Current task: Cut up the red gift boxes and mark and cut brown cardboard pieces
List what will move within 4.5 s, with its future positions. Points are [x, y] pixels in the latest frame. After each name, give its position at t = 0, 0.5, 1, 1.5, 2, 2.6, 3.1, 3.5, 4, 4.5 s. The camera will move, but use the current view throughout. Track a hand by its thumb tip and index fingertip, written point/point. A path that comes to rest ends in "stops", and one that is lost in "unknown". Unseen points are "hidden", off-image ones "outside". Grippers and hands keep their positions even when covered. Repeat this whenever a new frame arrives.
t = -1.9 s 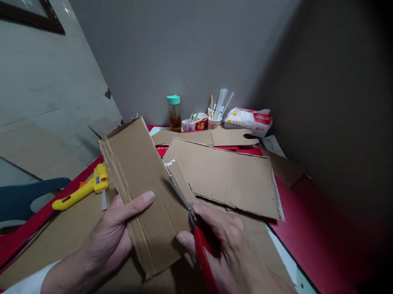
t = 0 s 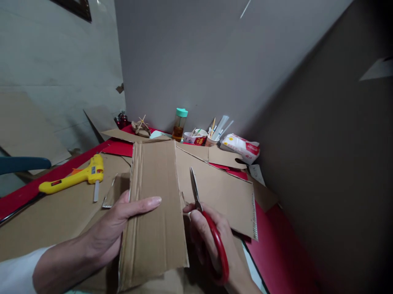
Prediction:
red-handled scissors: [201, 212] [218, 199] [222, 195] [212, 204] [236, 191] [203, 208] [184, 221] stops
long creased brown cardboard panel: [154, 212] [153, 222] [146, 269] [122, 274] [160, 184] [108, 188] [91, 196] [91, 196] [88, 198] [85, 201]
small torn-edged cardboard piece: [184, 201] [165, 238] stops
left hand: [164, 201]/[160, 186] [168, 200]/[173, 189] [167, 227]/[168, 230] [161, 227]/[139, 247] [167, 210]/[172, 203] [168, 197]/[174, 216] [159, 191]/[166, 209] [165, 187]/[171, 208] [159, 191]/[169, 209] [164, 190]/[174, 207]
right hand: [188, 208]/[182, 220] [204, 197]/[203, 195] [209, 201]/[207, 191] [198, 219]/[197, 204] [219, 191]/[224, 187] [188, 210]/[188, 207] [164, 238]/[171, 217] [163, 237]/[170, 216] [162, 240]/[169, 220] [167, 227]/[169, 223]

